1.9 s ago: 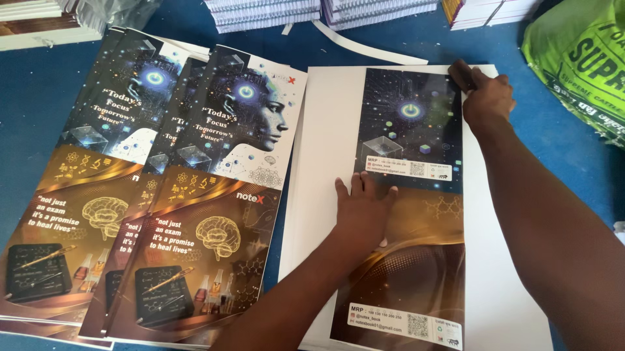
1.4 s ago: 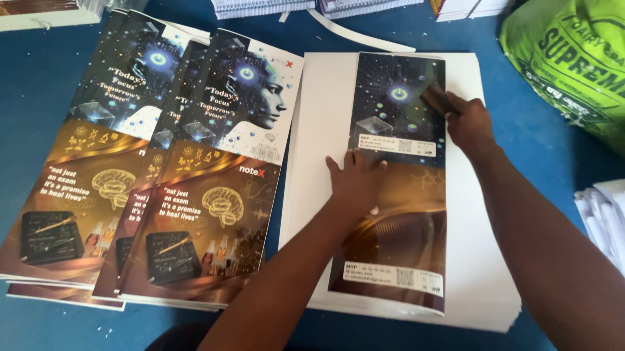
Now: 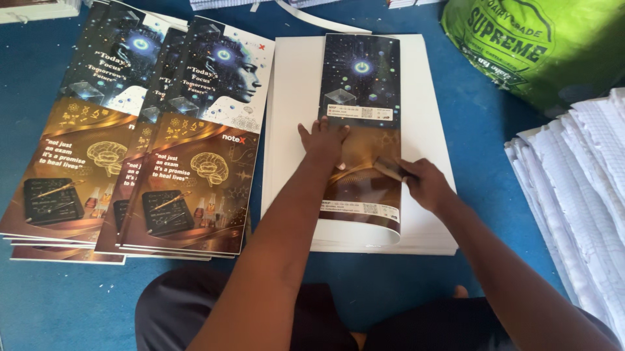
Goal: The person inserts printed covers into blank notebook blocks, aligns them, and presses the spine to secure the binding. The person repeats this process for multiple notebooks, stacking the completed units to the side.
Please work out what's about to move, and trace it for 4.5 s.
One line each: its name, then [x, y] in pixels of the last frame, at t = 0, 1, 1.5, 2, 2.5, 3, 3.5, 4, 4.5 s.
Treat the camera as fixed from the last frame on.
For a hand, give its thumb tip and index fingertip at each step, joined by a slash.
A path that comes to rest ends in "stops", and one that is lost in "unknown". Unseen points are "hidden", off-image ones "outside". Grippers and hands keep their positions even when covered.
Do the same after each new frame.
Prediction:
dark wooden creasing block: [393, 170] [405, 154] [410, 177] [420, 210] [446, 185] [472, 175] [483, 212] stops
printed notebook cover sheet: [361, 135] [358, 118] [358, 119] [359, 125] [359, 127] [356, 130] [355, 132] [359, 119] [326, 109]
left hand: [342, 170]/[346, 125] [352, 159]/[339, 116] [347, 162]/[341, 118] [347, 163]/[342, 119] [343, 164]/[342, 120] [341, 168]/[342, 123] [346, 159]/[342, 153] [410, 159]/[362, 135] [343, 128]/[330, 126]
right hand: [405, 179]/[397, 159] [418, 169]/[411, 149] [420, 193]/[407, 175] [427, 223]/[408, 203] [443, 199]/[436, 180] [471, 191]/[476, 170] [395, 188]/[408, 178] [403, 176]/[390, 158] [389, 185]/[383, 172]

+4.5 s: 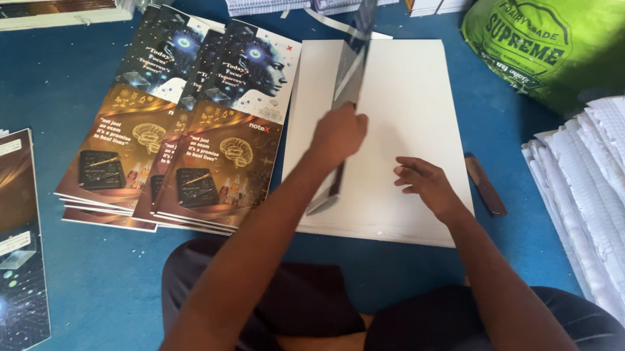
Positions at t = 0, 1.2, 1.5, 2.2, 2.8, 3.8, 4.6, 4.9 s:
printed notebook cover sheet: [348, 102] [236, 113] [242, 109] stops
printed notebook cover sheet: [381, 135] [370, 132] [370, 125] [382, 125] [402, 129] [393, 116] [381, 113] [380, 117]
left hand: [361, 115]/[350, 115] [208, 141]/[204, 127] [250, 140]/[247, 125] [302, 152]/[297, 144] [326, 160]/[316, 142] [339, 161]/[339, 150] [356, 131]/[346, 141] [353, 133]/[337, 137]
right hand: [402, 170]/[398, 161] [428, 187]/[463, 159] [443, 179]/[473, 168] [472, 168]/[477, 162] [469, 134]/[483, 123] [378, 159]/[369, 134] [385, 116]/[399, 88] [380, 126]/[398, 98]

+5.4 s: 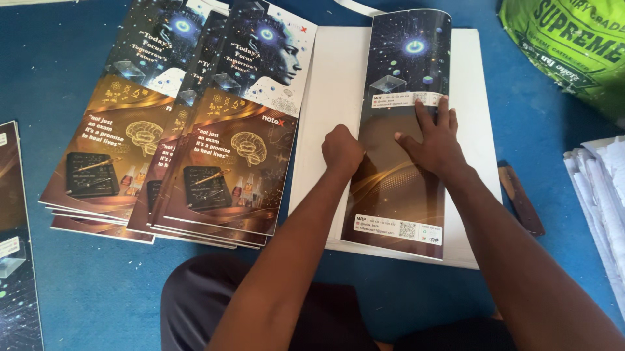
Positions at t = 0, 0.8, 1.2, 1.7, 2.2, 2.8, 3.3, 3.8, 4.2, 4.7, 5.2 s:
dark wooden creasing block: [521, 200] [521, 200] [521, 200] [521, 200] [521, 200] [518, 199] [516, 199] [473, 147] [442, 151] [446, 109] [449, 68]
left hand: [358, 145]/[349, 142] [351, 144]/[347, 143] [351, 145]/[347, 143] [368, 140]/[368, 133] [389, 152]/[386, 135] [387, 178]/[382, 130] [386, 180]/[382, 132] [386, 179]/[384, 129] [386, 177]/[383, 126] stops
right hand: [396, 139]/[418, 102] [392, 139]/[415, 103] [390, 141]/[413, 103] [388, 141]/[410, 106] [388, 145]/[409, 117] [456, 144]/[458, 128] [513, 205]/[527, 188] [480, 154]/[466, 131] [445, 166]/[440, 142] [446, 127]/[447, 105] [452, 90]/[456, 70]

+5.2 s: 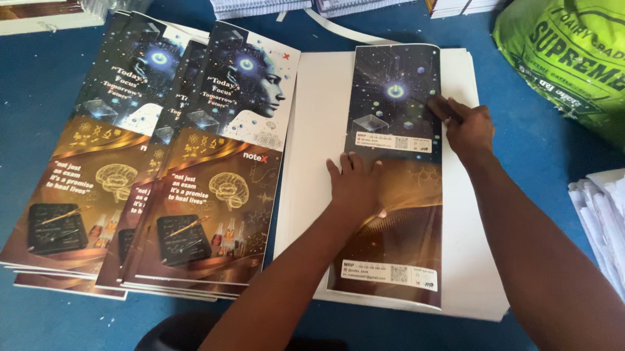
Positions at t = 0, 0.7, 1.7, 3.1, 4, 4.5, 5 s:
dark wooden creasing block: [444, 109] [442, 63] [436, 104] [443, 217] [449, 213] [455, 248] [452, 273]
printed notebook cover sheet: [392, 171] [392, 165] [390, 168] [394, 163] [393, 153] stops
left hand: [383, 216]/[377, 160] [383, 214]/[377, 159] [383, 211]/[376, 158] [384, 212]/[377, 156] [389, 201]/[375, 149] stops
right hand: [449, 122]/[453, 101] [448, 77]/[453, 56] [438, 114]/[440, 94] [446, 226]/[442, 202] [454, 224]/[451, 199] [462, 259]/[453, 236] [463, 284]/[445, 263]

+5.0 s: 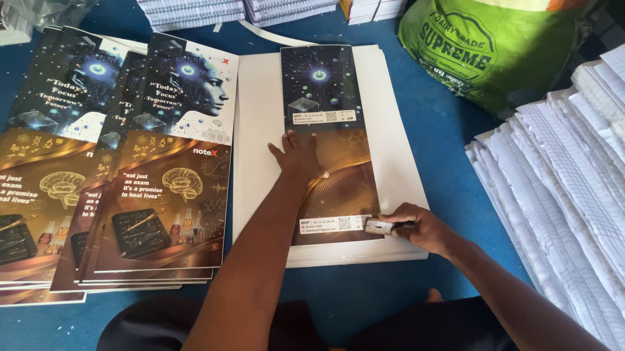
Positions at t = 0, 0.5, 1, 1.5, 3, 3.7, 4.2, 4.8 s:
dark wooden creasing block: [386, 227] [390, 229] [447, 187] [453, 198] stops
printed notebook cover sheet: [328, 137] [328, 136] [327, 139] [327, 148] [302, 142] [217, 128] [164, 138] [172, 140]
printed notebook cover sheet: [389, 142] [389, 142] [389, 142] [389, 142] [389, 142] [389, 142] [322, 153] [323, 145]
left hand: [328, 179]/[313, 134] [329, 178]/[313, 133] [325, 181]/[312, 136] [322, 192]/[307, 149] [344, 190]/[320, 154] [185, 158]/[182, 152] [98, 190]/[98, 162] [140, 177]/[124, 163]
right hand: [394, 234]/[379, 219] [397, 233]/[382, 218] [453, 184]/[454, 173] [394, 190]/[394, 182] [390, 174]/[369, 189] [377, 186]/[369, 192] [390, 197]/[426, 184] [404, 185]/[423, 179]

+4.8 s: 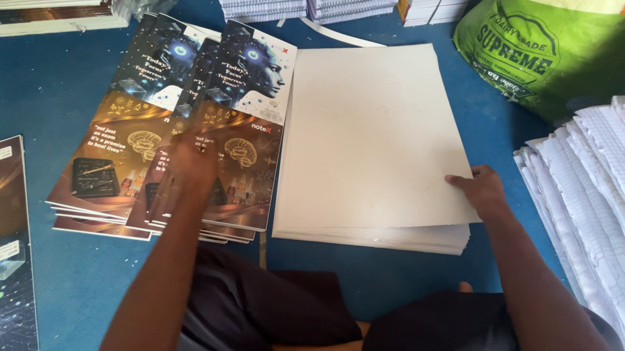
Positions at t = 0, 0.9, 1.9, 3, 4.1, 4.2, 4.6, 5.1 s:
printed notebook cover sheet: [371, 132] [389, 131] [393, 131] [376, 112] [370, 116] stops
left hand: [213, 143]/[202, 129] [302, 162]/[299, 141] [328, 166]/[326, 147] [354, 139]/[347, 149] [348, 148]/[334, 145] stops
right hand: [446, 178]/[466, 175] [485, 159]/[480, 162] [435, 150]/[429, 119] [360, 167]/[358, 140] [375, 129]/[396, 97] stops

